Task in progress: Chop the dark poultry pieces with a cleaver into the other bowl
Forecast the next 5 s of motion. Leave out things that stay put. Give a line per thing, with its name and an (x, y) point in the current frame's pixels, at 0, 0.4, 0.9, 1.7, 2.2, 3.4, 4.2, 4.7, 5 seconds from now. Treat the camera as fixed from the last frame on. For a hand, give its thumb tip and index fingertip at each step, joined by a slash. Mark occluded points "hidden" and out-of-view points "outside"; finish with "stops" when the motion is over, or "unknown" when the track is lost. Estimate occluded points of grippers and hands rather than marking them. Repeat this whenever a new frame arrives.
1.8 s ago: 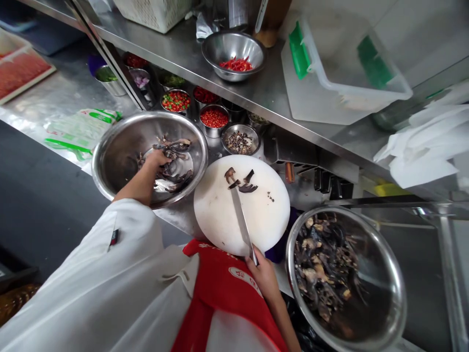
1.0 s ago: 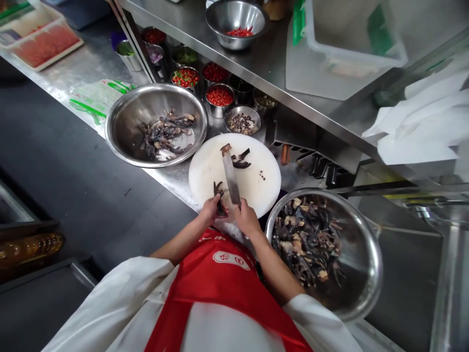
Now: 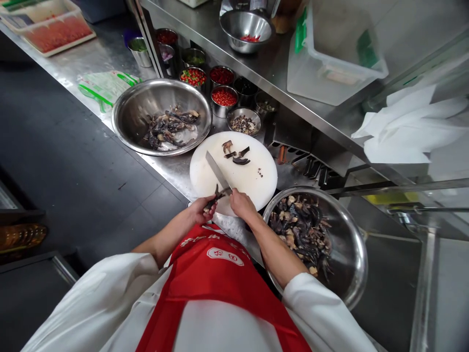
steel cleaver: (219, 174) (238, 172) (228, 169) (240, 166) (237, 189) (234, 193) (234, 184) (247, 190) (235, 174)
dark poultry foot: (215, 197) (211, 186) (217, 185) (217, 163) (219, 175) (220, 174) (218, 173) (217, 172) (221, 181)
left hand: (216, 197)/(216, 204) (209, 197)/(207, 189) (211, 182)/(208, 181) (211, 170)/(211, 166) (217, 188)/(217, 186) (218, 188)/(218, 188) (218, 186)/(217, 180) (210, 182)/(211, 178) (218, 190)/(219, 185)
right hand: (231, 195)/(231, 195) (245, 192)/(245, 193) (238, 192)/(239, 192) (244, 193)/(243, 194) (245, 217)/(244, 218) (242, 219)/(240, 222) (239, 206)/(238, 209) (249, 219)/(248, 216) (237, 206)/(237, 200)

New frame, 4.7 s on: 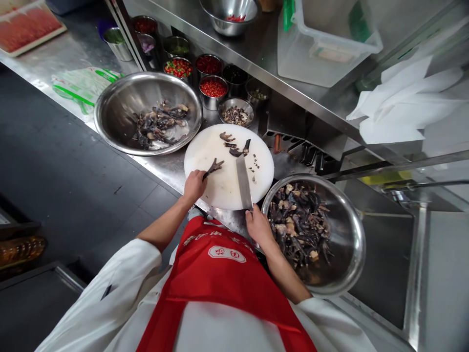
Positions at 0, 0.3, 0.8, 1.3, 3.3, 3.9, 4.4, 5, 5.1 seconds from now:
steel cleaver: (244, 184) (230, 168) (237, 123) (215, 164) (240, 180) (240, 171) (228, 172) (231, 169) (235, 175)
dark poultry foot: (213, 168) (217, 176) (221, 179) (223, 179) (219, 141) (219, 141) (219, 141) hidden hidden
dark poultry foot: hidden hidden hidden hidden (155, 93) (219, 175) (217, 178) (206, 174) (202, 175)
left hand: (206, 179)/(207, 175) (215, 186)/(216, 181) (213, 190)/(214, 187) (216, 190)/(216, 188) (168, 103)/(165, 106) (220, 170)/(214, 173) (217, 173)/(210, 177) (193, 171)/(188, 172) (198, 186)/(191, 187)
right hand: (248, 212)/(247, 209) (235, 200)/(234, 194) (232, 176)/(230, 174) (226, 187)/(226, 186) (242, 201)/(241, 201) (248, 194)/(248, 192) (240, 194)/(240, 192) (241, 192)/(242, 190) (242, 198)/(242, 197)

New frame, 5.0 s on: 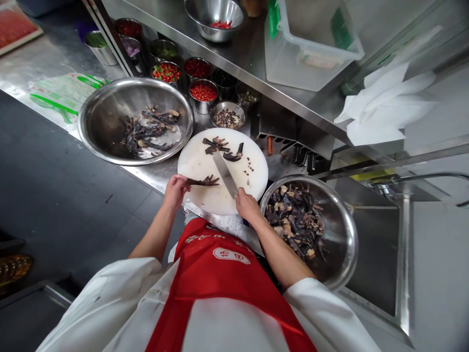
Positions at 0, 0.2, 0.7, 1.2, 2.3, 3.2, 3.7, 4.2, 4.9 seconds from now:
steel cleaver: (226, 175) (230, 180) (222, 184) (208, 182) (219, 169) (233, 167) (241, 186) (227, 186) (207, 162)
dark poultry foot: (201, 182) (198, 183) (199, 187) hidden (215, 192) (209, 200) (193, 176) (206, 179) (215, 188)
left hand: (187, 179)/(183, 180) (193, 194)/(186, 195) (200, 199)/(197, 202) unknown
right hand: (237, 197)/(238, 195) (238, 204)/(238, 202) (233, 213)/(233, 212) (222, 204)/(221, 200) (229, 193)/(229, 189) (238, 190)/(238, 189) (243, 204)/(241, 202) (232, 210)/(232, 206) (218, 193)/(217, 190)

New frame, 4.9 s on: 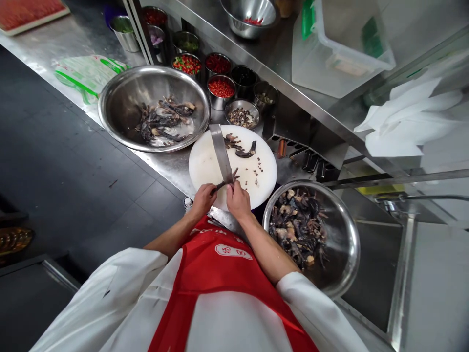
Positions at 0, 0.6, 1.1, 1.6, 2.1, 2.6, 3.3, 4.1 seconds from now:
steel cleaver: (221, 155) (245, 134) (229, 138) (228, 158) (267, 187) (255, 179) (245, 184) (240, 175)
dark poultry foot: (222, 184) (220, 182) (220, 182) (217, 186) (238, 169) (223, 146) stops
dark poultry foot: hidden hidden hidden hidden hidden hidden (173, 123) (224, 192)
left hand: (216, 192)/(218, 188) (215, 193)/(215, 190) (215, 192)/(215, 190) (215, 190)/(218, 186) (236, 172)/(239, 167) (217, 129)/(215, 126) (174, 134)/(172, 131) (220, 202)/(222, 194)
right hand: (229, 187)/(228, 185) (234, 183)/(234, 179) (232, 179)/(232, 177) (235, 186)/(234, 184) (261, 212)/(258, 213) (251, 201)/(250, 200) (246, 204)/(244, 202) (242, 203)/(242, 198)

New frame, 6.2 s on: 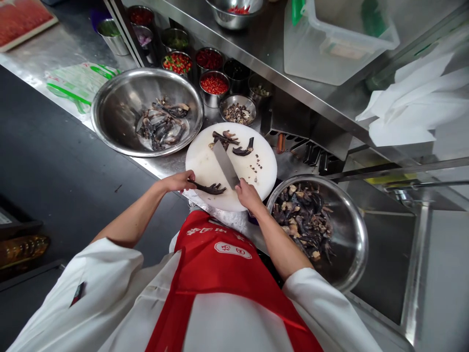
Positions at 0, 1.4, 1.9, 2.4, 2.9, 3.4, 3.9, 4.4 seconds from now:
steel cleaver: (226, 166) (223, 156) (225, 168) (237, 170) (223, 162) (216, 164) (213, 167) (210, 166)
dark poultry foot: (208, 188) (218, 185) (217, 195) (204, 173) (211, 173) (218, 180) stops
left hand: (197, 189)/(196, 183) (204, 179)/(209, 176) (205, 186)/(211, 182) (199, 187)/(197, 181) (205, 190)/(206, 186) (209, 191)/(208, 188) (210, 194)/(210, 191) (211, 193)/(209, 191)
right hand: (236, 187)/(236, 185) (234, 183)/(234, 183) (237, 188)/(237, 187) (242, 195)/(241, 195) (232, 192)/(231, 189) (225, 191)/(225, 190) (222, 192)/(221, 188) (222, 190)/(221, 186)

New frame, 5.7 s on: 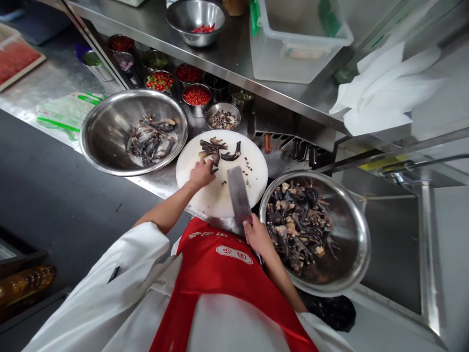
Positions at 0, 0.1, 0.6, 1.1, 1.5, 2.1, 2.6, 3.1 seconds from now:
steel cleaver: (240, 198) (230, 203) (253, 190) (249, 199) (238, 218) (225, 197) (232, 127) (239, 170)
bunch of small claw trimmings: (246, 168) (246, 168) (246, 168) (246, 180) (248, 186) (236, 182) (229, 107) hidden
left hand: (213, 175)/(212, 164) (209, 170)/(208, 158) (222, 190)/(218, 179) (253, 171)/(257, 164) (251, 185)/(258, 185) (239, 180)/(243, 176) (235, 107)/(236, 110) (233, 137)/(227, 131)
right hand: (245, 221)/(242, 220) (240, 226)/(238, 225) (249, 215)/(248, 206) (237, 217)/(245, 206) (223, 240)/(222, 239) (216, 209)/(212, 216) (226, 142)/(228, 144) (230, 182)/(230, 187)

